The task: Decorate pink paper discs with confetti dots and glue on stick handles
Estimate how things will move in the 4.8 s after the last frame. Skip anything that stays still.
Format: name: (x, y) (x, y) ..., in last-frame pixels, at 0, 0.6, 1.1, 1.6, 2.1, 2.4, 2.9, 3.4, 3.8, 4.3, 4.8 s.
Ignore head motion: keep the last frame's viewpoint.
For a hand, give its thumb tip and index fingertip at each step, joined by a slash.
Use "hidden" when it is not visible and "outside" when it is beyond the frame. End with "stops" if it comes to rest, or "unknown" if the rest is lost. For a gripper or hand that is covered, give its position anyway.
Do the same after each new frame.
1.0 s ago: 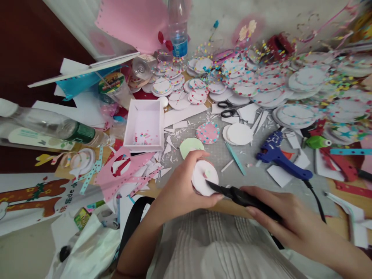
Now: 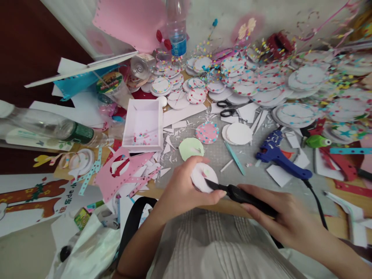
black utility knife: (241, 196) (250, 189) (227, 181) (224, 179) (230, 200) (228, 202) (226, 201) (228, 200) (225, 199) (232, 197) (227, 199)
left hand: (224, 193)/(212, 164) (210, 191)/(197, 163) (211, 191)/(207, 169) (209, 188)/(202, 162) (210, 186)/(198, 166) (205, 184)/(196, 167) (205, 184)/(197, 168) (206, 182)/(198, 166) (204, 183)/(196, 167) (208, 181)/(199, 163) (203, 183)/(196, 166)
right hand: (245, 207)/(234, 189) (251, 199)/(244, 196) (214, 187)/(215, 183) (216, 183)/(215, 182) (229, 206)/(221, 200) (231, 210)/(224, 207) (229, 209)/(223, 207) (232, 207)/(225, 205) (227, 205)/(221, 203) (238, 207)/(229, 202) (232, 208)/(225, 204)

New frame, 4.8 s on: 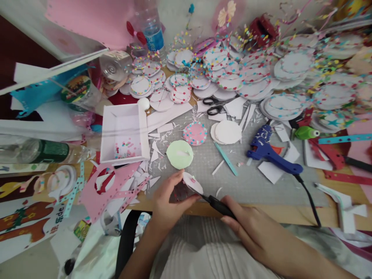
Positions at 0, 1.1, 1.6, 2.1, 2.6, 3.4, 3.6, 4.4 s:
pale pink paper disc with center nub: (192, 183) (195, 183) (197, 185) (198, 184) (201, 181) (192, 182) (191, 181) (194, 181)
black utility knife: (220, 207) (231, 211) (237, 221) (238, 219) (239, 205) (219, 206) (216, 204) (220, 204)
left hand: (194, 193)/(185, 176) (199, 193)/(189, 176) (201, 195)/(193, 180) (205, 195)/(195, 180) (205, 190)/(197, 167) (192, 191)/(187, 169) (196, 197)/(187, 169) (199, 197)/(189, 168)
right hand: (225, 218)/(218, 211) (239, 225)/(228, 213) (245, 234)/(239, 231) (244, 230)/(237, 229) (249, 219)/(237, 201) (223, 215)/(219, 211) (221, 212)/(217, 207) (225, 213)/(218, 206)

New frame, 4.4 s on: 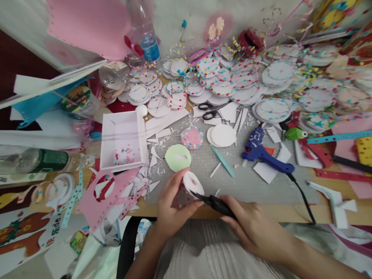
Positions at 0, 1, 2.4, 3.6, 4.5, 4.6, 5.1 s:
pale pink paper disc with center nub: (193, 184) (200, 198) (182, 155) (178, 157) stops
black utility knife: (220, 205) (227, 180) (221, 161) (212, 170) stops
left hand: (199, 199)/(188, 172) (200, 201)/(203, 180) (188, 174)/(183, 142) (193, 175)/(179, 140) (193, 171)/(181, 144) stops
right hand: (224, 214)/(218, 208) (216, 206)/(221, 195) (213, 166)/(212, 163) (208, 176)/(213, 177) stops

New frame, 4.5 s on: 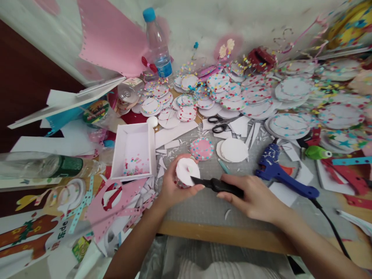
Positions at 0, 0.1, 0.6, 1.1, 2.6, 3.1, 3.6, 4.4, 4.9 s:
pale pink paper disc with center nub: (188, 171) (188, 171) (188, 172) (188, 172) (191, 173) (194, 175) (194, 177) (193, 172) (189, 168)
left hand: (202, 188)/(190, 158) (202, 187)/(190, 159) (203, 185)/(190, 159) (202, 186)/(191, 159) (199, 198)/(192, 157) (193, 193)/(197, 164) (183, 185)/(198, 170) (196, 194)/(193, 159) (205, 188)/(182, 157)

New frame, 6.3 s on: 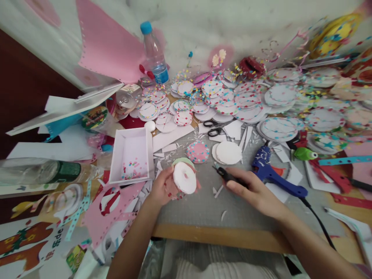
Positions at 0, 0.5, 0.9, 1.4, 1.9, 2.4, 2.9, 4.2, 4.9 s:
pale pink paper disc with center nub: (185, 177) (212, 204) (210, 185) (180, 178) (183, 184) (184, 186) (184, 186) (189, 180) (192, 176)
black utility knife: (228, 177) (231, 184) (237, 179) (225, 181) (219, 181) (219, 182) (220, 183) (221, 181) (222, 178)
left hand: (173, 167)/(194, 171) (198, 180)/(212, 190) (223, 209)/(208, 168) (179, 187)/(185, 163) (180, 193)/(190, 170) (179, 196)/(191, 173) (180, 198)/(191, 172) (194, 194)/(190, 164) (202, 186)/(187, 161)
right hand: (224, 184)/(224, 187) (218, 192)/(216, 187) (221, 184)/(223, 181) (225, 188)/(220, 183) (225, 185)/(216, 178) (226, 185)/(216, 178) (226, 185)/(216, 179) (227, 184)/(215, 177) (228, 182)/(216, 171)

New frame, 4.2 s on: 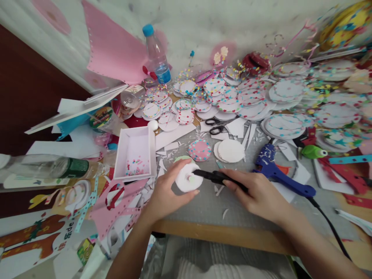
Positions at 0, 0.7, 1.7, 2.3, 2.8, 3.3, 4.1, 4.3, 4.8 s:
pale pink paper disc with center nub: (189, 177) (192, 174) (193, 172) (196, 169) (205, 176) (212, 168) (208, 173) (207, 173) (210, 176)
black utility knife: (221, 178) (223, 176) (222, 173) (222, 172) (236, 177) (239, 176) (230, 183) (230, 182) (233, 181)
left hand: (194, 191)/(190, 162) (202, 183)/(187, 159) (202, 187)/(186, 158) (206, 182)/(185, 157) (201, 187)/(204, 158) (204, 177)/(205, 188) (209, 179)/(204, 194) (206, 182)/(200, 195) (206, 180)/(204, 185)
right hand: (227, 181)/(216, 175) (228, 180)/(217, 169) (228, 178)/(217, 167) (228, 178)/(218, 168) (225, 174)/(219, 172) (220, 178)/(221, 175) (214, 182)/(215, 182) (214, 182)/(216, 185) (218, 177)/(222, 187)

